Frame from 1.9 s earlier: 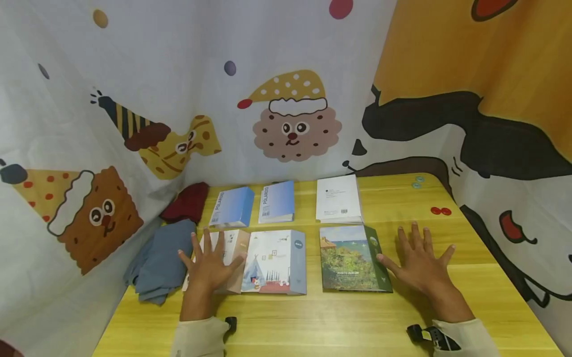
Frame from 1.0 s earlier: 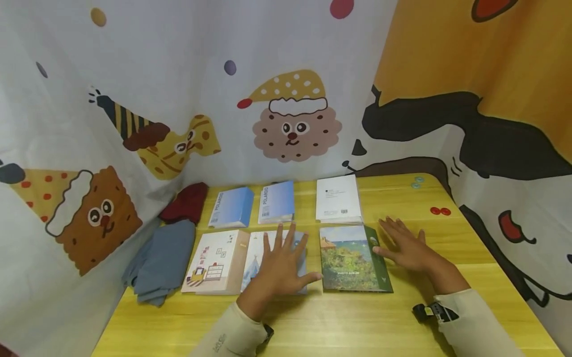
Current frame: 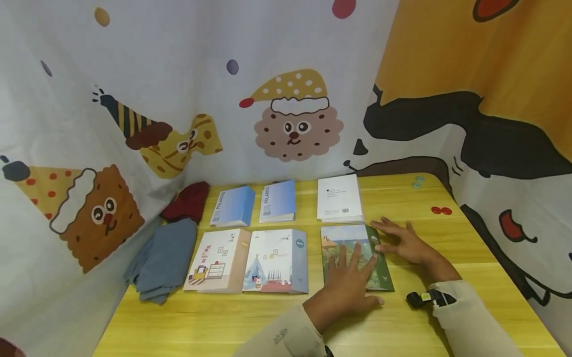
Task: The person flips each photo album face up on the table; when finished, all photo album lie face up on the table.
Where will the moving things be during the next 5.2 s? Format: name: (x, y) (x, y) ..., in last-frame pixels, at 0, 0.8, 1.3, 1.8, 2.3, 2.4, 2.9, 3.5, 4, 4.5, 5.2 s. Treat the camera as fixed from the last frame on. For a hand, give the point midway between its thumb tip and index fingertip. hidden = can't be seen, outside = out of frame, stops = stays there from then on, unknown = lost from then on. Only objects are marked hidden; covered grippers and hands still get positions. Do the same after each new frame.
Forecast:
green landscape photo album: (356, 259) (355, 259) (362, 255) (375, 245) (359, 252) (357, 254) (351, 259) stops
left hand: (385, 278) (389, 278) (391, 268) (378, 254) (356, 259) (353, 261) (345, 267) (337, 265) (334, 265) (300, 266) (294, 274)
right hand: (375, 236) (375, 240) (381, 230) (384, 218) (363, 244) (361, 247) (357, 254) (353, 256) (351, 253) (325, 245) (300, 247)

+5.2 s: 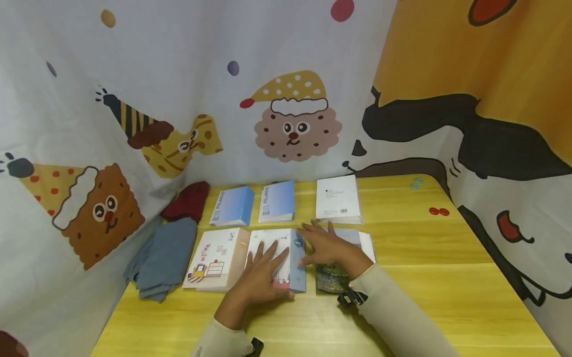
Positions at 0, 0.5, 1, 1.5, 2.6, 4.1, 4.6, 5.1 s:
photo album with tent picture: (274, 260) (275, 260) (278, 258) (288, 249) (279, 258) stops
left hand: (293, 273) (295, 273) (297, 269) (288, 255) (269, 258) (235, 270) unknown
right hand: (298, 247) (298, 248) (297, 245) (298, 228) (289, 261) (252, 248) (247, 247) (245, 249)

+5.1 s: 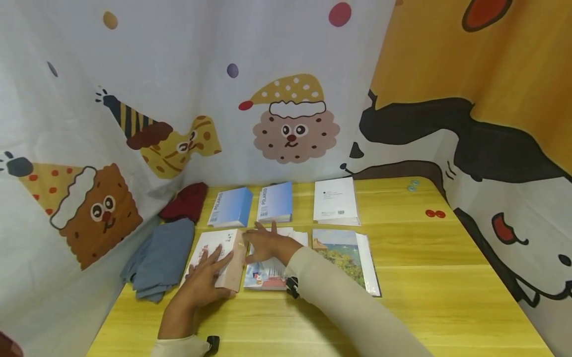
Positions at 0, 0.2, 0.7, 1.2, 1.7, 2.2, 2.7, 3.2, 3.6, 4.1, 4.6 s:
left hand: (235, 273) (234, 272) (225, 264) (210, 257) (203, 259) (200, 264) (204, 265) (241, 244) (279, 227) (315, 218) (332, 214)
right hand: (242, 250) (243, 252) (238, 239) (221, 239) (221, 259) (227, 266) (228, 267) (253, 241) (287, 227) (335, 215) (350, 205)

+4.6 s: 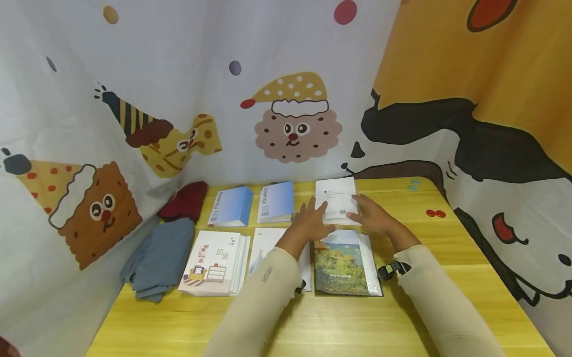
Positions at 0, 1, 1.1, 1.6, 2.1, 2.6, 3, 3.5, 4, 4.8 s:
left hand: (334, 213) (354, 223) (354, 221) (344, 200) (332, 192) (330, 203) (326, 204) (326, 206) (321, 204) (283, 209)
right hand: (352, 204) (356, 201) (357, 199) (357, 193) (347, 207) (355, 210) (357, 213) (356, 215) (348, 206) (300, 205)

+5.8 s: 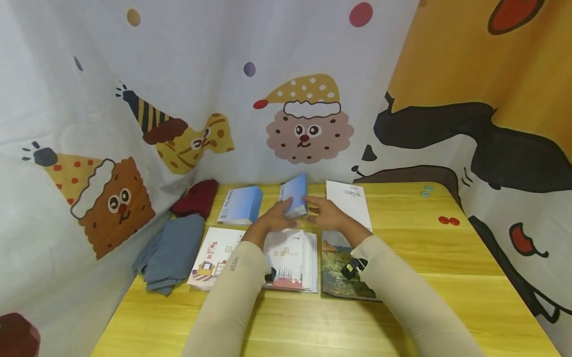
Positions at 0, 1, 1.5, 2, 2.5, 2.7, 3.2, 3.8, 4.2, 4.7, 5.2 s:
left hand: (297, 209) (282, 195) (278, 202) (277, 209) (272, 201) (262, 199) (246, 208) (237, 212) (233, 214) (237, 214) (242, 213)
right hand: (305, 208) (296, 211) (300, 215) (299, 215) (297, 210) (289, 210) (264, 215) (257, 218) (253, 220) (250, 223) (251, 216)

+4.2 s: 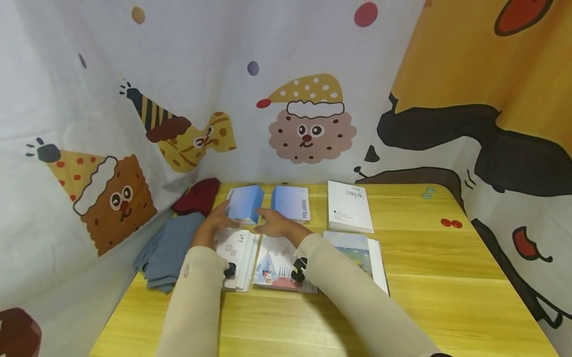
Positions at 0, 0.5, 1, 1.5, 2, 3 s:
small blue Polaroid album: (245, 203) (246, 203) (247, 198) (246, 193) (244, 191) (238, 203)
left hand: (235, 213) (238, 213) (244, 212) (246, 204) (244, 197) (224, 206)
right hand: (255, 219) (251, 222) (252, 216) (257, 207) (257, 206) (279, 203)

